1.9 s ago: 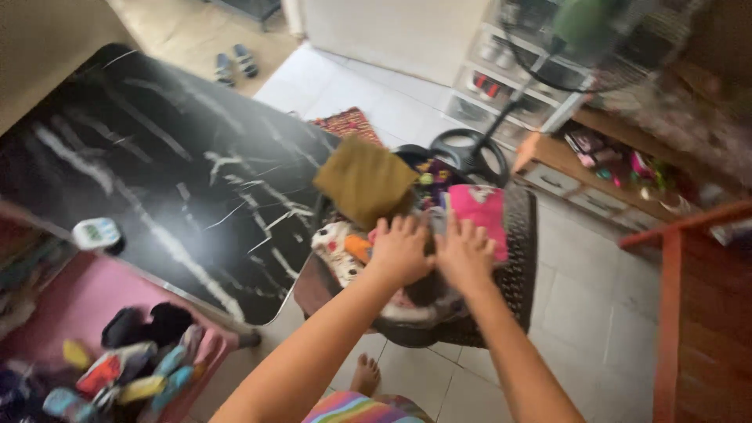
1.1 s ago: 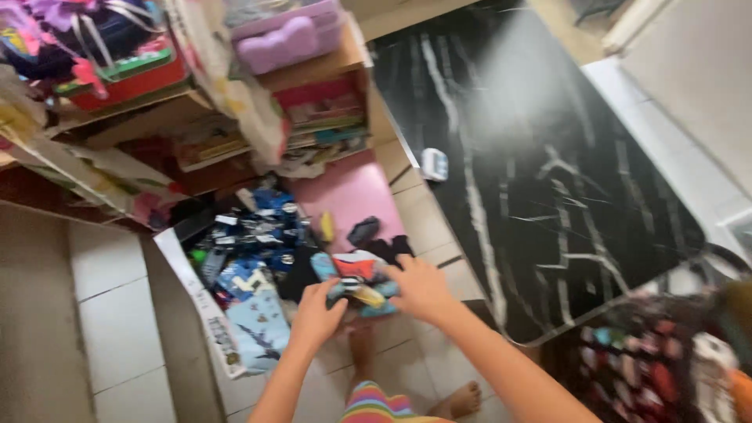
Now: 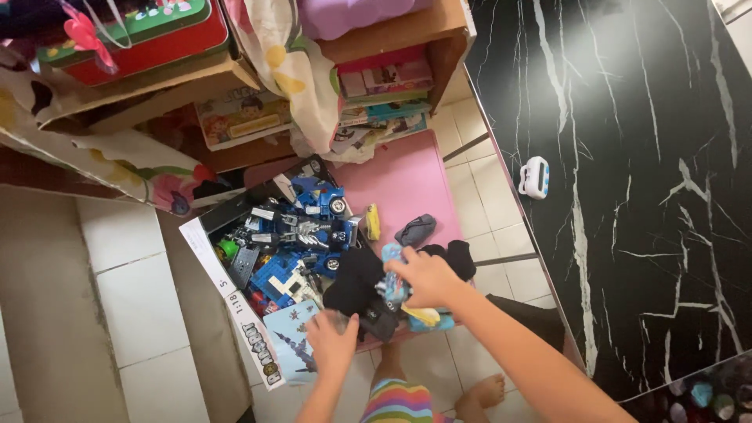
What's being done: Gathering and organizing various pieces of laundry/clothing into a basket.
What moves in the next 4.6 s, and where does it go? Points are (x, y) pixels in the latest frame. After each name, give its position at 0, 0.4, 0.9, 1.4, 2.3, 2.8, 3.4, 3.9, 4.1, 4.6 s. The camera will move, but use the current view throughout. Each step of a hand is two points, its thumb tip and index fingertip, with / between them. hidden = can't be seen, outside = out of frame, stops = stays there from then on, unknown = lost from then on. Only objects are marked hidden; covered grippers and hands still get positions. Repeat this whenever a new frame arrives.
folded dark gray underwear: (374, 320) (372, 311) (378, 303) (406, 300) outside stops
bundle of striped, blue and orange underwear: (395, 273) (393, 266) (401, 269) (462, 270) outside outside outside outside outside outside
left hand: (359, 322)/(334, 309) (391, 314)/(334, 312) (369, 303)/(352, 301) (381, 316)/(381, 300) outside outside outside outside outside outside
right hand: (409, 302)/(388, 271) (400, 294)/(398, 251) (403, 296)/(407, 251) (457, 297)/(469, 250) outside outside outside outside outside outside

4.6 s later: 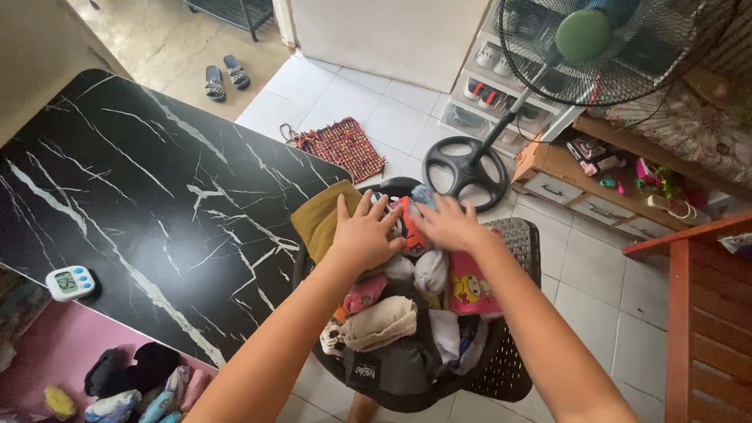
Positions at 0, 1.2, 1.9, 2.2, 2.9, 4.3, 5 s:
bundle of striped, blue and orange underwear: (408, 211) (424, 217) stops
rolled yellow garment: (60, 403) (60, 403) (51, 406) (69, 396) (102, 379) (425, 261) (412, 264)
rolled pale yellow garment: outside outside outside outside (137, 343) (494, 284) (472, 234)
rolled periwinkle patterned garment: (116, 418) (116, 418) (116, 418) (117, 397) (121, 332) hidden hidden
left hand: (404, 243)/(401, 205) (181, 353)/(173, 328) outside/(58, 406) (96, 394)/(96, 388) (114, 372)/(108, 378) (425, 280)/(428, 256) (447, 336)/(436, 305)
right hand: (424, 224)/(420, 205) (180, 331)/(158, 303) outside (154, 420)/(119, 413) (129, 360)/(146, 313) (480, 295)/(490, 254) (463, 244)/(476, 229)

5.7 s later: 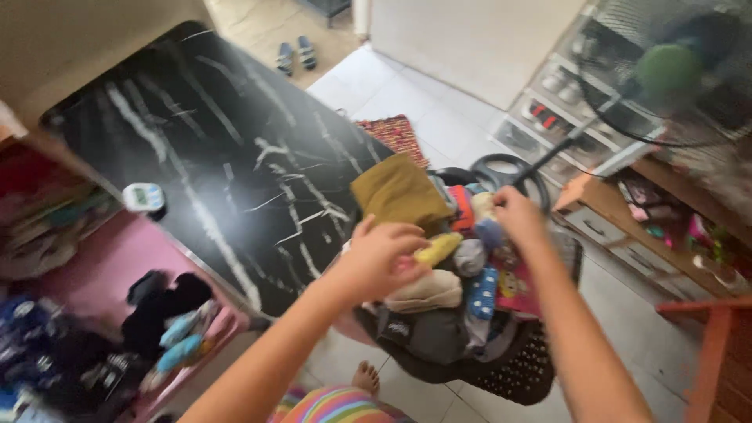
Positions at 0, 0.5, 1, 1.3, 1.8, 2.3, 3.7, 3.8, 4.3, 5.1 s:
rolled periwinkle patterned garment: (490, 233) (506, 257) hidden hidden hidden hidden (511, 279) stops
turquoise and pale pink clothing rolls: (179, 354) (179, 354) (179, 354) (179, 354) (172, 367) (187, 368) (222, 306) (298, 273) (434, 247) (444, 234)
rolled light gray garment: hidden hidden hidden hidden hidden (170, 332) (288, 239) (372, 237) (491, 260) (510, 240)
rolled light blue printed garment: (183, 327) (183, 327) (183, 327) (183, 327) (160, 342) (169, 350) (311, 300) (393, 303) (500, 307) (533, 303)
rolled pink garment: (221, 324) (221, 324) (221, 324) (221, 324) hidden hidden (334, 332) (406, 334) (491, 354) (462, 317)
left hand: (427, 277)/(429, 251) (297, 262)/(296, 241) (237, 311)/(237, 297) (182, 371)/(181, 363) (190, 364)/(154, 386) (206, 347)/(185, 369) (250, 346)/(240, 273) (304, 321)/(325, 250) (438, 267)/(464, 249) (497, 297)/(505, 277)
right hand: (498, 207)/(497, 199) (491, 255)/(517, 232) (434, 224)/(439, 211) (196, 346)/(183, 339) (200, 342)/(159, 341) (210, 356)/(168, 348) (328, 321)/(324, 287) (400, 319)/(402, 286) (484, 323)/(495, 298) (469, 299)/(482, 286)

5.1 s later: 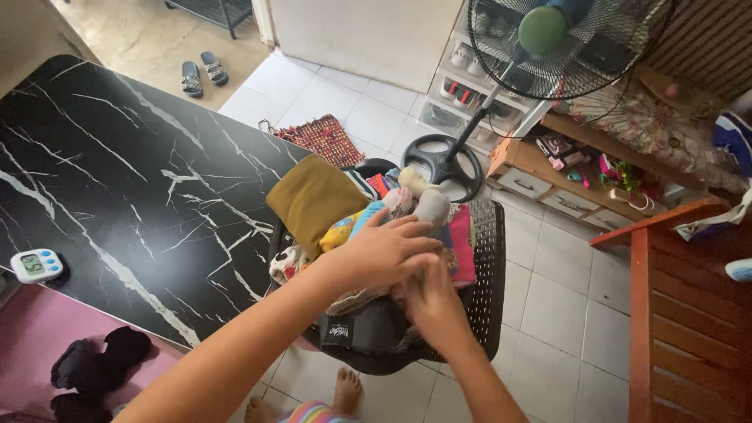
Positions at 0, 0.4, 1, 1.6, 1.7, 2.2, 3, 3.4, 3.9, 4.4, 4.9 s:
rolled periwinkle patterned garment: (447, 246) (447, 246) (447, 246) (447, 246) (447, 246) (470, 275) (417, 343) (408, 339) (402, 326) stops
rolled light gray garment: (431, 210) (434, 210) (430, 228) (431, 236) (433, 237) (436, 205) (424, 212) stops
rolled light blue printed garment: (458, 264) (472, 258) (433, 254) (466, 298) (451, 310) (439, 300) stops
rolled pink garment: (402, 294) (417, 298) stops
bunch of black socks: (92, 382) (92, 382) (92, 382) (92, 382) (92, 382) (92, 382) (92, 382) (92, 382) (92, 382) (92, 382) (112, 380)
small light blue patterned socks: (130, 407) (130, 407) (130, 407) (130, 407) (130, 407) (130, 407) (130, 407) (130, 407) (130, 407) (151, 395) (171, 383)
left hand: (428, 266)/(435, 245) (444, 231)/(438, 215) (428, 227)/(436, 226) (430, 232)/(446, 223) (437, 238)/(449, 223) (434, 263)/(441, 237) (415, 307)/(430, 294) (424, 315)/(428, 299) (409, 303)/(418, 290) (125, 407)/(118, 392) (77, 402)/(61, 389)
right hand: (406, 275)/(417, 259) (465, 266)/(487, 253) (435, 268)/(444, 264) (469, 298)/(472, 307) (453, 310)/(457, 315) (459, 304)/(459, 301) (434, 355)/(421, 335) (424, 340)/(421, 315) (441, 297)/(430, 287) (137, 384)/(126, 383) (186, 392)/(179, 377)

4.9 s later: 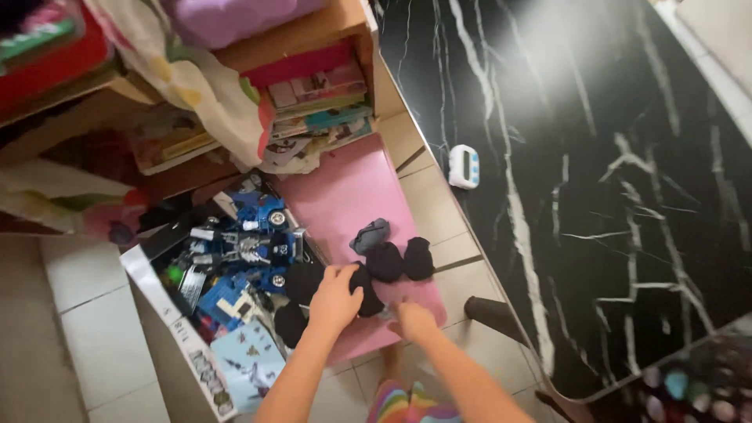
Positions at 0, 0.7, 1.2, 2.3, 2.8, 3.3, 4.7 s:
bunch of black socks: (370, 280) (386, 265) (387, 266) outside outside outside outside
rolled dark gray socks: (370, 236) (369, 231) (376, 230) outside outside outside outside
rolled black socks: (417, 258) (415, 238) (417, 240) outside outside outside outside
small light blue patterned socks: (389, 311) (410, 255) (400, 246) outside outside outside outside
left hand: (360, 290)/(355, 267) (389, 282)/(378, 233) (384, 271)/(378, 247) outside outside outside outside
right hand: (391, 329)/(392, 308) (412, 271)/(423, 258) (405, 257)/(417, 251) outside outside outside outside

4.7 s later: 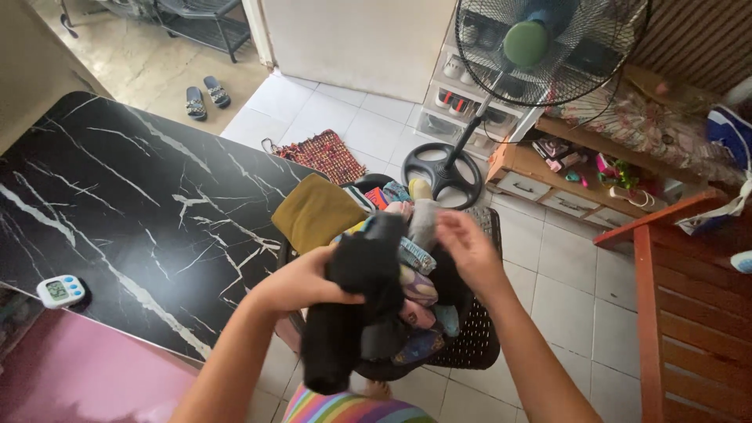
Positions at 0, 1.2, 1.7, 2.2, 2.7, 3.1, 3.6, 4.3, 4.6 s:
bunch of black socks: (353, 294) (285, 312) (319, 286) (331, 286) (311, 297) (411, 265) (416, 262) (397, 266) (397, 266)
rolled dark gray socks: (385, 231) (392, 233) (394, 237) (396, 243) (396, 243) hidden hidden hidden hidden
left hand: (358, 301)/(368, 262) (282, 290)/(268, 271) (308, 289)/(305, 248) (306, 265)/(300, 261) (327, 286)/(303, 254) (437, 246)/(418, 220) (436, 255)/(408, 202) (261, 218)/(276, 237) (272, 222)/(291, 236)
right hand: (442, 227)/(439, 220) (392, 219)/(395, 216) (323, 234)/(320, 216) (378, 265)/(383, 211) (420, 216)/(420, 190) (472, 206)/(458, 204) (473, 215)/(469, 210) (462, 240)/(470, 242) (458, 255)/(466, 263)

